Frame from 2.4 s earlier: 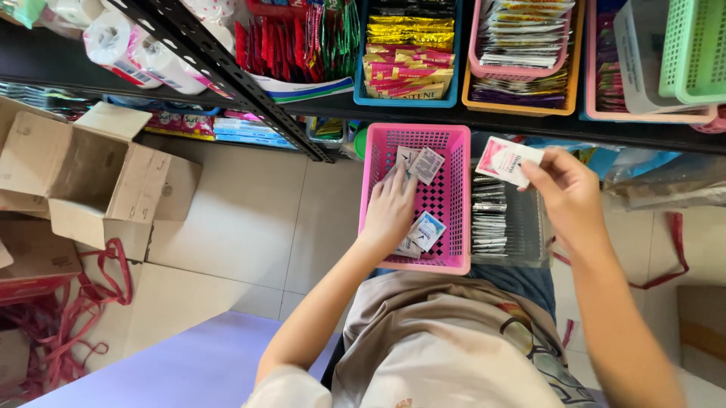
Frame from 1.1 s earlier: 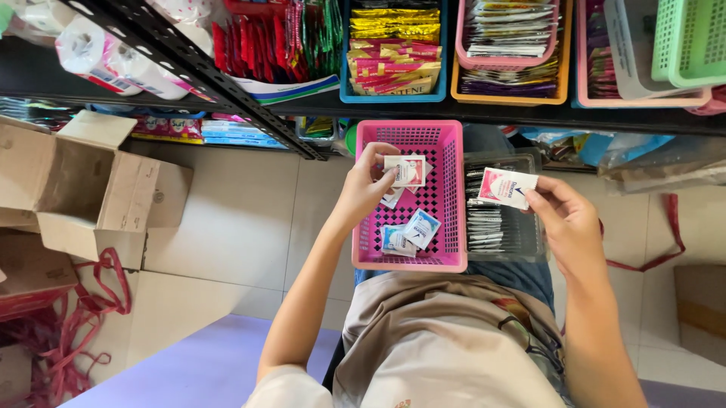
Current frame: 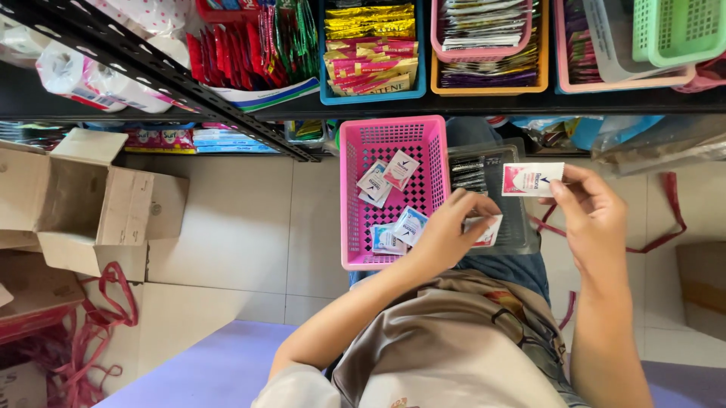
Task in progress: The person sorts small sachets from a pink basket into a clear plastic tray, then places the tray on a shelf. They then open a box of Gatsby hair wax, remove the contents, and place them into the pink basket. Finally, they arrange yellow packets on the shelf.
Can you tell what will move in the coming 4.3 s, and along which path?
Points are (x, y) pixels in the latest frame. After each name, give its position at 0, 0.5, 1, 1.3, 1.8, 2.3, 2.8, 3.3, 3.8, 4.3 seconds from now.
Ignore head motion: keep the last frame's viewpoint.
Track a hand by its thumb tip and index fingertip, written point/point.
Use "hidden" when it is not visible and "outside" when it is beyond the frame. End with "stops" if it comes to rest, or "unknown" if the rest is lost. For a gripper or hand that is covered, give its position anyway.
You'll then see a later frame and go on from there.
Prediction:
pink and white Rexona sachet: (532, 179) (531, 179) (526, 182) (528, 183) (527, 167) (501, 162) (497, 162) (499, 165) (502, 167) (505, 170)
left hand: (491, 222)/(492, 210) (482, 239)/(485, 229) (479, 247)/(488, 242) (481, 250)/(510, 234) (481, 247)/(501, 233) (506, 236)/(503, 185) (512, 225)/(486, 168) (514, 211)/(485, 164) (514, 210)/(486, 163) (411, 170)/(406, 154)
right hand: (555, 186)/(555, 170) (552, 187)/(552, 169) (548, 188)/(547, 172) (548, 189)/(548, 172) (554, 173)/(555, 160) (518, 166)/(510, 155) (518, 167)/(507, 159) (512, 165)/(508, 161) (505, 172)/(504, 169) (503, 147)/(498, 137)

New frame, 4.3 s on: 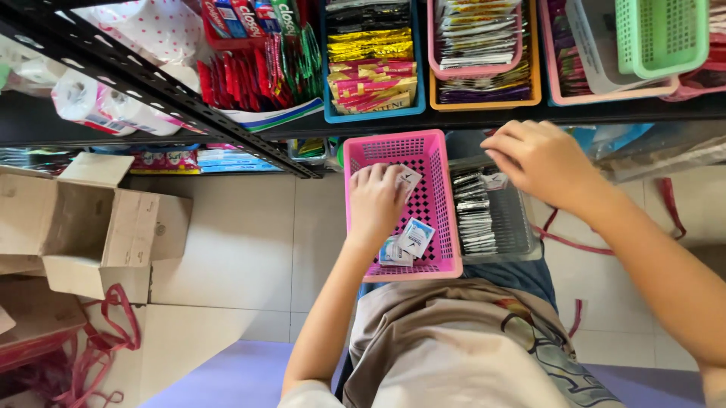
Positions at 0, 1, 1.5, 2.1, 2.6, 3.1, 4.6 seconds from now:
pink and white Rexona sachet: (408, 181) (442, 169) (499, 184) (478, 179) (481, 180) (486, 181) hidden
teal and white Rexona sachet: (378, 195) (378, 195) (378, 195) (378, 195) (378, 195) (410, 196) (414, 196)
left hand: (406, 182)/(401, 167) (402, 193)/(392, 176) (402, 225)/(403, 188) (403, 224)/(405, 191) (404, 222)/(406, 189) (403, 217)/(404, 196) (476, 210)/(474, 187)
right hand: (492, 159)/(487, 149) (463, 165)/(459, 158) (508, 176)/(509, 167) (492, 182)/(490, 175) (501, 188)/(497, 179) (506, 182)/(496, 173) (496, 179)/(496, 177)

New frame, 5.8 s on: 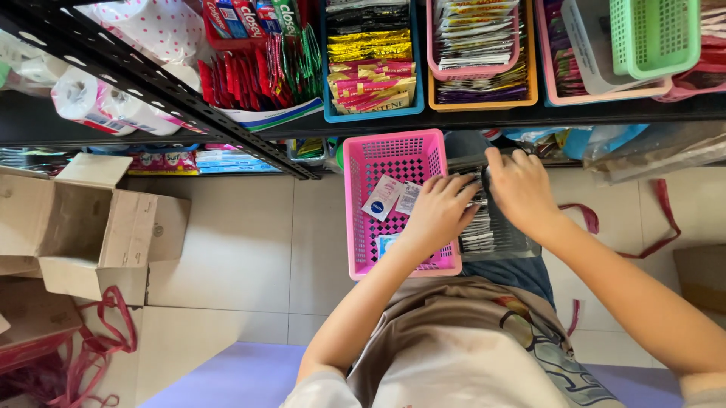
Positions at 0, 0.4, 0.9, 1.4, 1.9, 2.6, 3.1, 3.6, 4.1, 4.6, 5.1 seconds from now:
blue and white Rexona sachet: (413, 234) (413, 234) (419, 234) (436, 221) (465, 201) (535, 182) (529, 181) (517, 177) hidden hidden hidden
blue and white Rexona sachet: (394, 252) (394, 252) (396, 249) (397, 247) (399, 244) (411, 223) (498, 197) (496, 190) hidden hidden hidden
blue and white Rexona sachet: (387, 245) (387, 245) (387, 245) (387, 245) (387, 245) (387, 245) (387, 245) (387, 245) (387, 245) (407, 237) (403, 237)
left hand: (476, 207)/(475, 185) (410, 207)/(406, 191) (418, 247)/(400, 221) (432, 231)/(429, 218) (399, 260)/(399, 226) (436, 218)/(432, 212) (486, 196)/(494, 187) (489, 185)/(495, 174) (416, 200)/(413, 186) (404, 249)/(398, 222) (399, 239)/(400, 226)
right hand: (496, 177)/(494, 157) (486, 179)/(486, 160) (484, 173)/(489, 165) (442, 233)/(429, 207) (484, 205)/(481, 194) (543, 195)/(555, 170) (528, 195)/(540, 174) (511, 203)/(508, 188) (495, 202)/(496, 192) (431, 214)/(428, 195) (424, 224)/(426, 210)

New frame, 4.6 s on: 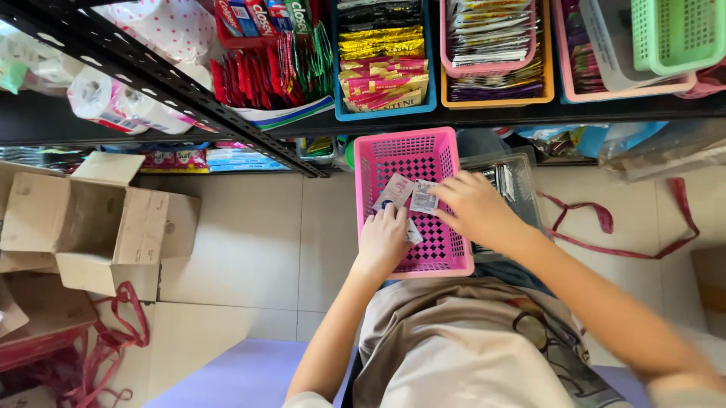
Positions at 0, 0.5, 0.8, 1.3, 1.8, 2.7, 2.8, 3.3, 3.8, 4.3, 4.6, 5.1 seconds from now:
blue and white Rexona sachet: (412, 232) (408, 232) (434, 208) (517, 178) (529, 178) hidden hidden hidden hidden hidden hidden hidden
teal and white Rexona sachet: (424, 197) (417, 197) (450, 164) (549, 175) (536, 176) (514, 167) hidden hidden hidden hidden hidden hidden
pale pink Nivea sachet: (394, 194) (394, 194) (394, 194) (394, 194) (394, 194) (394, 194) (394, 192) (395, 187) (393, 187) (400, 191) (457, 187) (623, 194)
left hand: (409, 245)/(403, 218) (404, 235)/(405, 222) (415, 212)/(414, 200) (484, 189)/(489, 175) (491, 180)/(503, 174) (485, 176)/(491, 158) (462, 167)/(461, 154) (392, 199)/(383, 184) (392, 201)/(379, 180) (404, 194)/(386, 180) (458, 184)/(447, 172) (507, 203)/(517, 180)
right hand: (436, 210)/(433, 191) (429, 220)/(431, 206) (472, 173)/(469, 163) (569, 187)/(570, 176) (547, 187)/(554, 171) (507, 190)/(507, 176) (509, 191)/(509, 175) (508, 190)/(514, 166) (521, 195)/(517, 182) (539, 196)/(534, 184) (493, 224)/(494, 199) (661, 190)/(668, 184)

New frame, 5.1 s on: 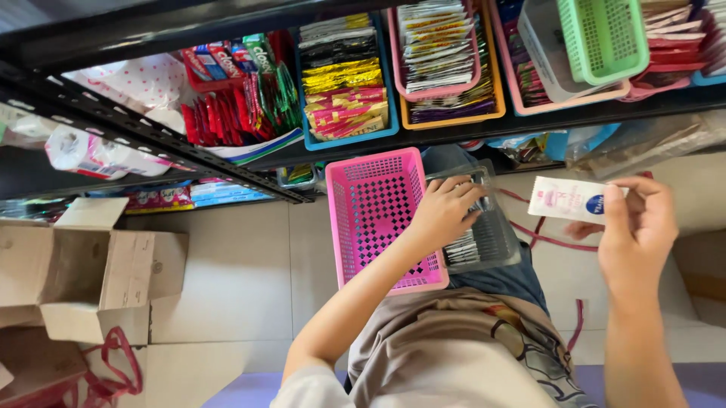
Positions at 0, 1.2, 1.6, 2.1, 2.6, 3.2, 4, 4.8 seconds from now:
pale pink Nivea sachet: (571, 199) (489, 183) hidden hidden hidden hidden hidden hidden
clear plastic tray: (473, 219) (473, 219) (473, 219) (478, 219) (475, 221) (487, 227) (396, 195) (237, 151)
left hand: (479, 214)/(485, 191) (474, 215)/(472, 206) (487, 237)/(484, 225) (486, 219)/(483, 208) (454, 193)/(462, 171) (403, 227)/(394, 197) (325, 188)/(386, 155) (222, 182)/(292, 131)
right hand: (611, 191)/(617, 184) (484, 192)/(487, 167) (587, 159)/(574, 151) (507, 213)/(500, 211) (492, 225)/(487, 210) (520, 222)/(505, 188) (563, 122)/(464, 123) (382, 263)/(392, 175)

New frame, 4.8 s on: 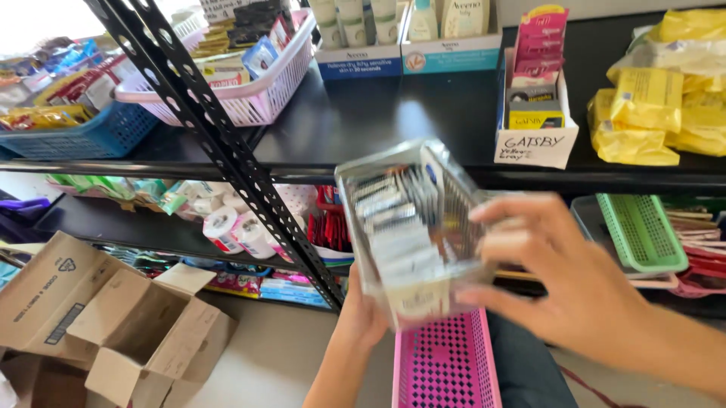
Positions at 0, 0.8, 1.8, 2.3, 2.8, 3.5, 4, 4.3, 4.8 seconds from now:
clear plastic tray: (415, 230) (382, 105) (308, 78) (307, 75) (314, 73) (314, 73) (314, 73) hidden hidden
Gatsby cardboard box of sachets: (535, 108) (535, 108) (535, 108) (535, 108) (535, 108) (547, 98) (482, 307) (451, 332) (492, 382)
left hand: (351, 260)/(399, 241) (422, 160)/(345, 122) (334, 112)/(277, 103) (332, 110)/(276, 99) (340, 119)/(276, 100) (484, 161)/(474, 127) (402, 299)/(425, 267) (412, 305)/(461, 309) (466, 344)/(503, 370)
right hand: (468, 302)/(484, 251) (404, 142)/(412, 121) (388, 165)/(388, 145) (389, 166)/(391, 148) (404, 190)/(403, 162) (556, 156)/(578, 130) (565, 406)/(562, 382) outside/(487, 401) (504, 373)/(530, 318)

